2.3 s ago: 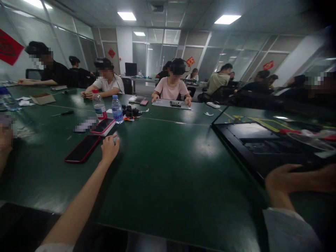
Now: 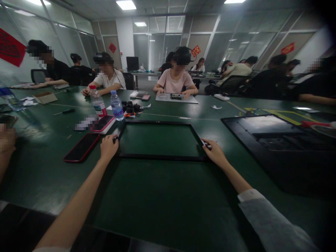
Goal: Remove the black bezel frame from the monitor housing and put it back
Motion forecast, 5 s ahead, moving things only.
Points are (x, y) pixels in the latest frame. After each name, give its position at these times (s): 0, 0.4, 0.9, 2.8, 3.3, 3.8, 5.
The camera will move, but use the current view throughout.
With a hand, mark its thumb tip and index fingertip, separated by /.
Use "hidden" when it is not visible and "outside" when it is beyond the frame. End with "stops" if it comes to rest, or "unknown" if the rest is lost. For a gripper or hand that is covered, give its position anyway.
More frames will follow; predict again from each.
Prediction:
black bezel frame: (160, 139) (160, 138) (160, 138) (162, 107) (156, 89) (174, 93) (163, 132)
black monitor housing: (281, 144) (281, 144) (281, 144) hidden hidden (162, 135) (163, 133)
left hand: (117, 139)/(117, 135) (121, 138)/(120, 134) (129, 142)/(128, 138) (129, 140)/(126, 139) (124, 135)/(122, 137) (126, 137)/(121, 136) (135, 151)/(130, 146)

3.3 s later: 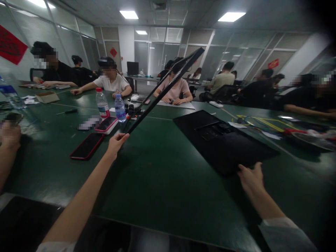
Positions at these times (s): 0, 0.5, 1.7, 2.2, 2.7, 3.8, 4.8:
black bezel frame: (160, 94) (176, 99) (165, 133) (164, 133) (165, 134) (165, 133) (162, 136)
left hand: (130, 135)/(126, 137) (131, 137)/(126, 136) (138, 150)/(133, 146) (128, 139)/(122, 132) (127, 140)/(124, 135) (126, 141)/(124, 137) (123, 136)/(119, 138)

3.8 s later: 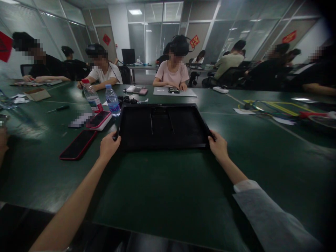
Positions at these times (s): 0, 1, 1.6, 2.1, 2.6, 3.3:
left hand: (119, 137)/(118, 132) (116, 132)/(113, 134) (115, 131)/(112, 128) (129, 137)/(127, 127) (131, 139)/(129, 130) (119, 134)/(117, 128)
right hand: (209, 137)/(208, 130) (206, 134)/(206, 132) (206, 134)/(206, 133) (206, 134)/(207, 132) (188, 141)/(191, 130) (202, 136)/(208, 129)

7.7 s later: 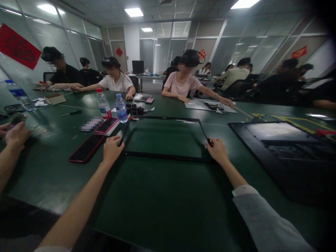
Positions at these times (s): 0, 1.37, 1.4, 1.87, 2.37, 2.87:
left hand: (123, 143)/(124, 140) (145, 146)/(146, 142) (152, 149)/(153, 146) outside/(272, 231) outside (138, 146)/(136, 139)
right hand: (207, 143)/(207, 139) (205, 144)/(204, 140) (205, 144)/(204, 140) (204, 143)/(204, 139) (203, 142)/(203, 140) (205, 150)/(206, 145)

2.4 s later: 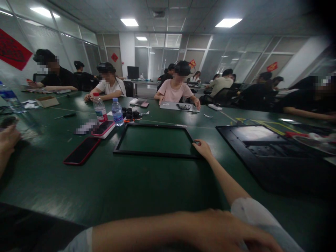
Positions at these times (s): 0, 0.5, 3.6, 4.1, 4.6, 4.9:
black bezel frame: (157, 139) (158, 140) (171, 103) (167, 128) (166, 133) (164, 135)
black monitor housing: (272, 153) (272, 153) (163, 138) stops
left hand: outside (135, 147)/(132, 141) (127, 138)/(122, 138) (136, 146)/(130, 142) (138, 151)/(134, 147) (139, 149)/(133, 153)
right hand: (194, 143)/(194, 141) (196, 151)/(196, 146) (199, 145)/(200, 138) (211, 138)/(210, 136) (206, 147)/(206, 140) (205, 147)/(205, 140)

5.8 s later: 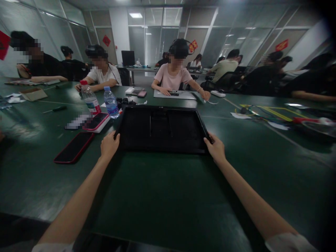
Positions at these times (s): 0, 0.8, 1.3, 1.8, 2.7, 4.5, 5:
black monitor housing: (161, 130) (162, 130) (161, 131) (161, 130) (159, 135) hidden (264, 142)
left hand: (119, 134)/(117, 131) (118, 136)/(117, 133) (117, 132)/(115, 134) (128, 134)/(125, 126) (115, 136)/(113, 130) (111, 135)/(114, 136) (111, 136)/(115, 136)

